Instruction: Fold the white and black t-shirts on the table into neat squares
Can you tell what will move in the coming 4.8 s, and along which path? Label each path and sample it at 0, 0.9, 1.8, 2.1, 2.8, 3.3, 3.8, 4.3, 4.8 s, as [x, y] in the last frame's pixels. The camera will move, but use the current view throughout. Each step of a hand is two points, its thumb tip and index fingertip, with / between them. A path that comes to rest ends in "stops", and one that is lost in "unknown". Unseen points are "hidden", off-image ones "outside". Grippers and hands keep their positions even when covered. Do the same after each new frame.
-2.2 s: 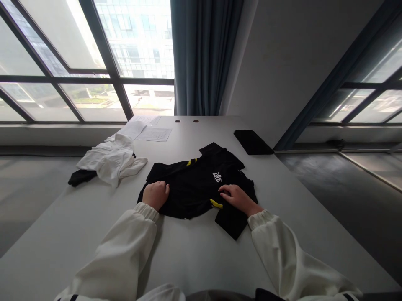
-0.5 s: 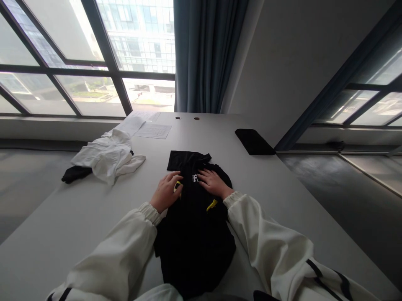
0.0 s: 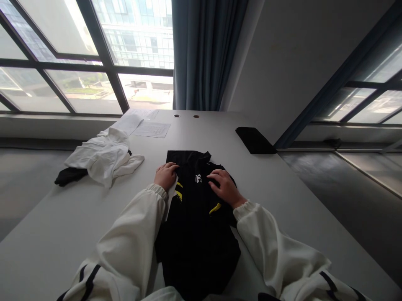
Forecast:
left hand: [173, 171]/[179, 167] [161, 197]/[161, 201] [169, 184]/[171, 174] [169, 176]/[169, 167] [179, 173]/[175, 171] [191, 168]/[191, 163] [192, 162]/[190, 156] [188, 159]/[188, 153] [191, 159]/[191, 153]
right hand: [210, 183]/[205, 178] [233, 178]/[229, 171] [223, 185]/[224, 181] [226, 185]/[230, 189] [222, 177]/[223, 175] [201, 172]/[200, 164] [198, 165]/[199, 157] [200, 160]/[201, 154] [199, 162]/[197, 156]

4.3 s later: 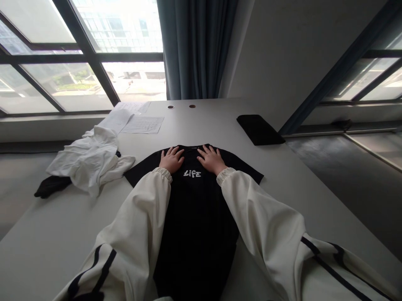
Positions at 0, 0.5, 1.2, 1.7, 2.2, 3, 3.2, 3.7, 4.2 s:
left hand: [183, 157]/[184, 150] [187, 157]/[187, 149] [194, 153]/[188, 145] [189, 155]/[186, 148] [189, 155]/[185, 147] [190, 156]/[189, 148] [189, 155]/[187, 148] [193, 158]/[195, 154] [192, 158]/[194, 154]

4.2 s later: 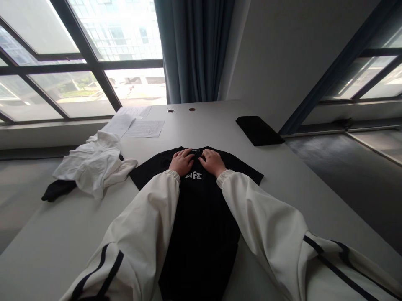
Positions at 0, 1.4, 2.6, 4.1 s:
left hand: [193, 160]/[195, 156] [189, 158]/[188, 154] [179, 160]/[175, 151] [158, 182]/[160, 172]
right hand: [200, 158]/[201, 157] [200, 156]/[199, 154] [200, 155]/[200, 149] [236, 175]/[233, 170]

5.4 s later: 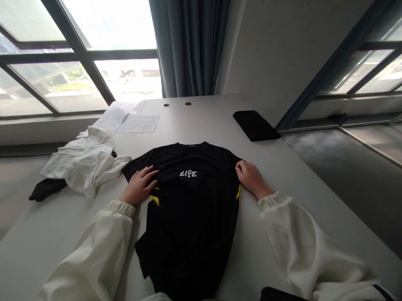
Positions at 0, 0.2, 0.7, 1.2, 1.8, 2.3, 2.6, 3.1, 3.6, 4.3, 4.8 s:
black t-shirt with white LIFE print: [190, 207] [190, 207] [190, 208] [191, 208] [191, 208] [192, 207] [193, 204] [195, 196] [194, 195] [193, 198] [191, 201]
left hand: [156, 180]/[158, 171] [156, 181]/[158, 171] [156, 181]/[158, 171] [156, 180]/[158, 170] [158, 172]/[159, 164] [158, 171]/[159, 163] [161, 169]/[161, 161] [163, 164]/[162, 156] [172, 179]/[174, 167] [171, 207]/[174, 207] [165, 201]/[165, 202]
right hand: [238, 168]/[236, 170] [237, 168]/[236, 170] [240, 168]/[238, 169] [240, 165]/[239, 167] [241, 162]/[240, 162] [244, 160]/[245, 161] [246, 153]/[245, 155] [248, 143]/[246, 143] [231, 170]/[229, 167] [217, 196]/[212, 196] [219, 195]/[214, 196]

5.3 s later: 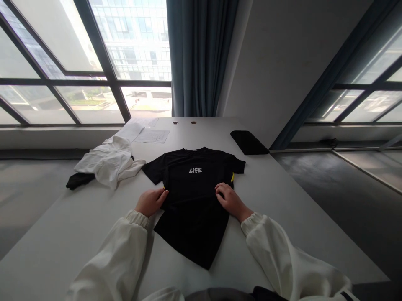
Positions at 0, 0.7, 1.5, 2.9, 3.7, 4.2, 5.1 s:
black t-shirt with white LIFE print: [194, 197] [194, 197] [195, 197] [195, 203] [192, 205] stops
left hand: [168, 191]/[164, 199] [169, 198]/[168, 191] [161, 229]/[165, 222] [157, 224]/[150, 232] [145, 233]/[145, 217] [143, 221]/[143, 216] [147, 200]/[146, 194]
right hand: [218, 195]/[216, 196] [214, 218]/[214, 220] [223, 222]/[213, 218] [229, 222]/[236, 231] [229, 226]/[225, 225] [231, 229]/[234, 238] [234, 186]/[231, 178]

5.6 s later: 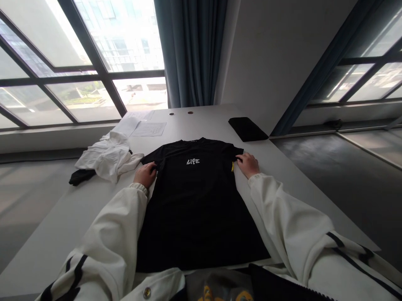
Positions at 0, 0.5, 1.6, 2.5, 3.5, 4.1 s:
left hand: [155, 170]/[156, 165] [152, 166]/[155, 163] [156, 160]/[159, 161] [157, 162]/[157, 157] [185, 148]/[185, 144] [192, 146]/[190, 141]
right hand: [239, 160]/[236, 157] [242, 154]/[240, 154] [239, 152]/[237, 155] [237, 153]/[235, 150] [218, 147]/[216, 143] [197, 146]/[198, 141]

